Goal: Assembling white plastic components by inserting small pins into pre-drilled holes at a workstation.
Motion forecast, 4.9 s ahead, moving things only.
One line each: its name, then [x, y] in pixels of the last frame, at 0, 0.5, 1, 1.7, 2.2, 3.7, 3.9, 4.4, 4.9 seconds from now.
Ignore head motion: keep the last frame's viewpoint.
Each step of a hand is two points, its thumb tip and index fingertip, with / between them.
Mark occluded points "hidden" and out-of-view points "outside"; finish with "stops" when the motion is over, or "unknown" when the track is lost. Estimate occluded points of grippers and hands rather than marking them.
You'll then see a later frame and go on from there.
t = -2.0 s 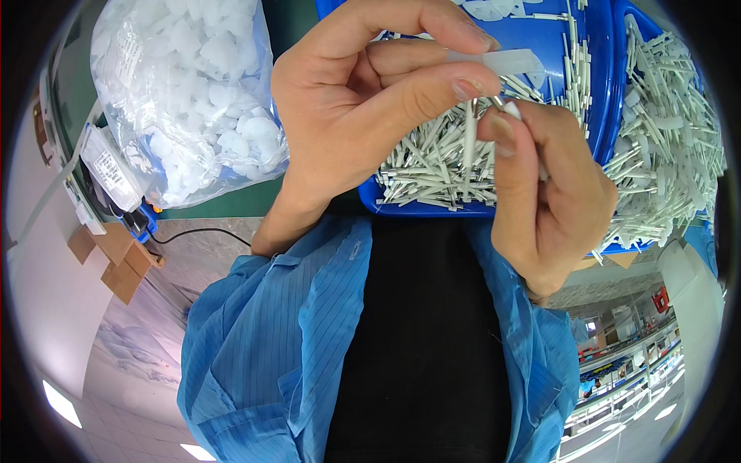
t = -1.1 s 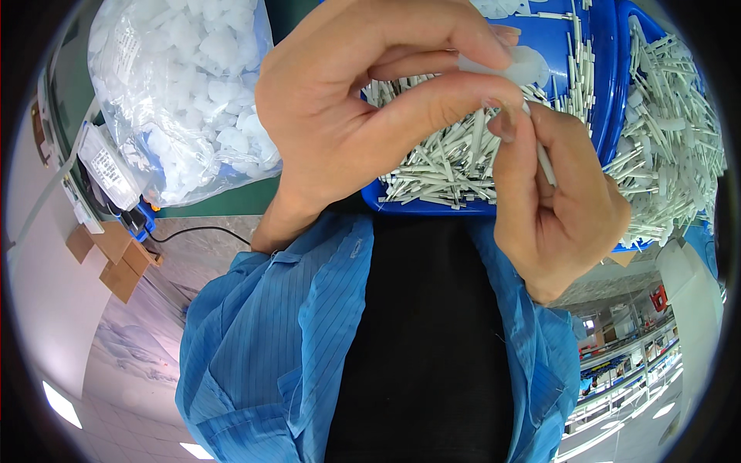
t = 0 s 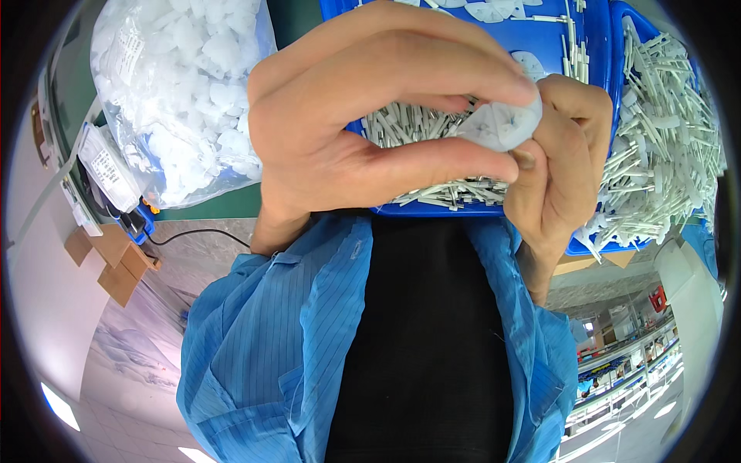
white half-round plastic plate: [502, 123] [529, 206] [443, 14] [475, 41] hidden hidden hidden [465, 126] [521, 151]
white pin with metal tip: [510, 110] [486, 105] [461, 101] [463, 116] hidden hidden hidden hidden hidden
white pin with metal tip: hidden hidden [531, 97] [492, 89] [514, 130] [518, 115] [518, 131] hidden hidden
left hand: [475, 151]/[484, 75] [463, 218]/[477, 203] [400, 29]/[406, 1] [443, 68]/[436, 19] unknown
right hand: [504, 132]/[501, 96] [552, 110]/[507, 131] [520, 99]/[533, 97] [492, 103]/[475, 107] [498, 106]/[486, 107] [505, 130]/[479, 117] [492, 124]/[496, 90] [501, 125]/[486, 96] [534, 162]/[519, 119]

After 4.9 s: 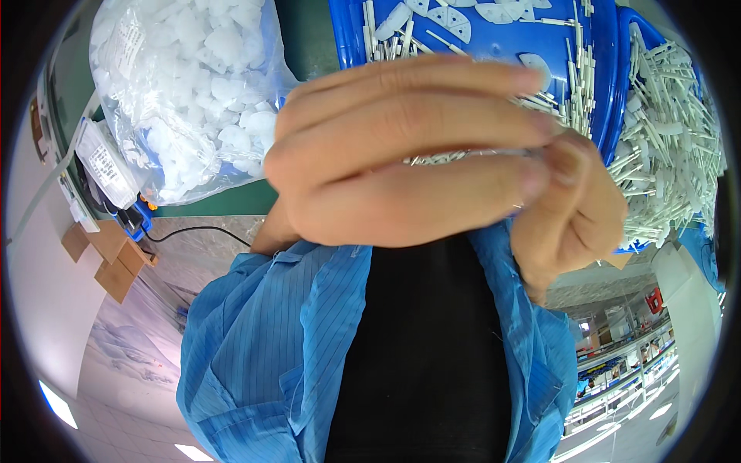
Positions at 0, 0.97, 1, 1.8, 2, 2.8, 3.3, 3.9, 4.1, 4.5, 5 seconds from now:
white half-round plastic plate: hidden [445, 53] [443, 54] [498, 47] [499, 45] [501, 83] [513, 130] [505, 133] [480, 138] [496, 106] [499, 99]
white pin with metal tip: hidden [476, 80] [478, 81] [517, 84] [516, 91] [523, 115] [525, 158] hidden hidden hidden hidden
left hand: [458, 149]/[479, 108] [439, 54]/[460, 16] [435, 58]/[453, 19] [462, 53]/[472, 12] [466, 61]/[474, 19] [468, 106]/[473, 53] [456, 133]/[466, 74] [466, 188]/[474, 114] [433, 106]/[441, 82] [474, 132]/[481, 75] [472, 143]/[468, 69]
right hand: [541, 166]/[524, 122] [484, 83]/[493, 81] [488, 85]/[498, 85] [505, 104]/[497, 84] [514, 104]/[487, 86] [521, 130]/[495, 127] [536, 159]/[473, 143] [455, 159]/[465, 131] [479, 139]/[474, 120] [467, 126]/[481, 94] [495, 143]/[486, 105]

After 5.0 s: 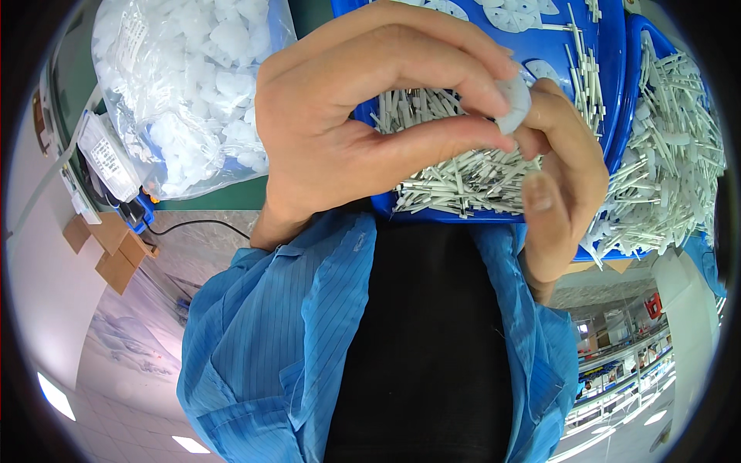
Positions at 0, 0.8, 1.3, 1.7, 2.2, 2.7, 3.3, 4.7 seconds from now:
white half-round plastic plate: [514, 104] [491, 112] [486, 60] [515, 108] [483, 76] [463, 25] [459, 17] [492, 63]
white pin with metal tip: hidden hidden hidden [516, 132] [483, 153] [432, 116] [449, 110] [472, 128]
left hand: [484, 146]/[485, 72] [490, 156]/[505, 90] [489, 138]/[486, 66] [502, 162]/[521, 90] [467, 139]/[482, 82] [409, 16]/outside [410, 9]/outside [471, 77]/[445, 26]
right hand: [508, 148]/[500, 109] [530, 103]/[474, 84] [469, 122]/[458, 87] [500, 150]/[496, 115] [521, 122]/[501, 103] [508, 86]/[518, 75] [503, 111]/[496, 64] [514, 111]/[493, 130]

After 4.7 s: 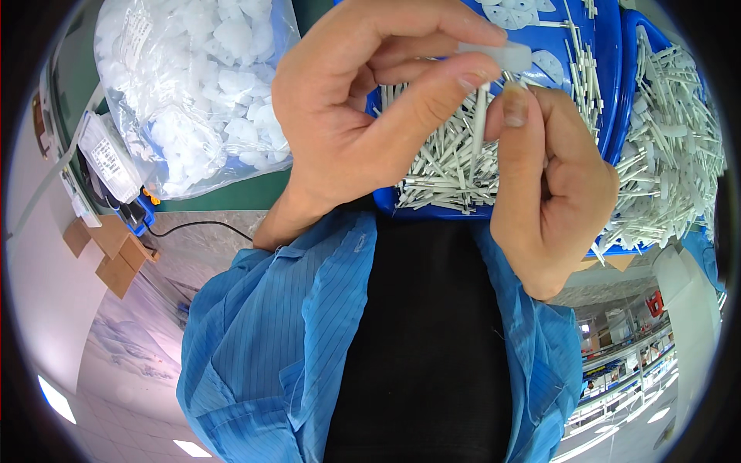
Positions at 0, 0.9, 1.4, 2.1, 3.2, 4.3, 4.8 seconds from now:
white half-round plastic plate: [498, 57] [530, 135] [507, 102] [477, 38] [496, 53] [502, 131] [533, 154]
white pin with metal tip: [479, 122] hidden hidden [456, 129] [466, 123] hidden hidden
white pin with metal tip: [512, 87] [536, 168] [516, 151] [488, 128] [488, 119] hidden hidden
left hand: [478, 70]/[450, 21] [451, 207]/[443, 84] [477, 130]/[465, 73] [447, 40]/[426, 1] [482, 80]/[452, 21] [470, 203]/[484, 113] [489, 176]/[492, 136]
right hand: [520, 105]/[498, 125] [502, 151]/[509, 110] [516, 133]/[496, 120] [470, 93]/[470, 77] [513, 107]/[496, 111] [505, 143]/[497, 107] [550, 178]/[539, 105]

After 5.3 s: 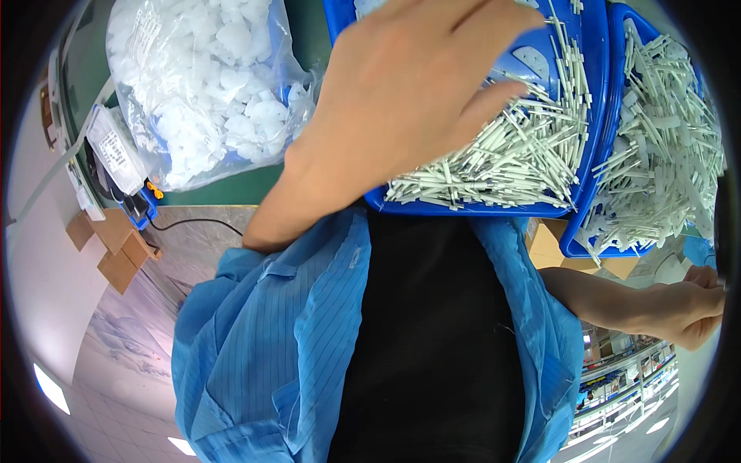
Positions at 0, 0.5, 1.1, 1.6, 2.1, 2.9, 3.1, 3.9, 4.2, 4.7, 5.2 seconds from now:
white half-round plastic plate: [446, 19] [471, 31] [428, 47] [442, 53] [440, 14] [472, 44] [483, 57] [502, 123] [483, 115] [474, 84] [457, 87]
white pin with metal tip: hidden hidden hidden hidden [554, 50] [503, 77] [503, 80] hidden hidden hidden hidden
left hand: [519, 55]/[535, 13] [469, 15]/outside [434, 68]/[448, 33] [480, 55]/outside [427, 35]/outside [423, 62]/[424, 23] [425, 67]/[423, 24] [444, 103]/[438, 79] [460, 163]/[471, 59] [463, 132]/[455, 98] [458, 145]/[425, 133]

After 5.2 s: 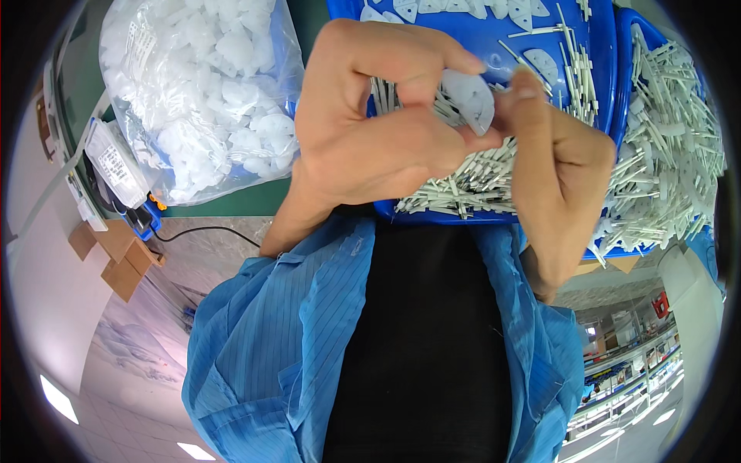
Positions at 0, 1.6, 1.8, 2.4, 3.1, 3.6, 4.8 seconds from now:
white half-round plastic plate: [468, 98] [484, 99] [510, 121] [519, 113] [514, 117] [504, 89] [504, 80]
white pin with metal tip: hidden [503, 116] [518, 143] hidden hidden hidden hidden
left hand: [469, 157]/[438, 149] [426, 130]/[408, 67] [451, 167]/[453, 97] [467, 135]/[469, 104] [467, 152]/[470, 131] [457, 119]/[471, 71] [456, 123]/[468, 92]
right hand: [513, 88]/[495, 116] [494, 126]/[482, 104] [480, 136]/[486, 118] [497, 136]/[487, 134] [537, 86]/[531, 95] [550, 102]/[547, 75] [531, 112]/[533, 87]

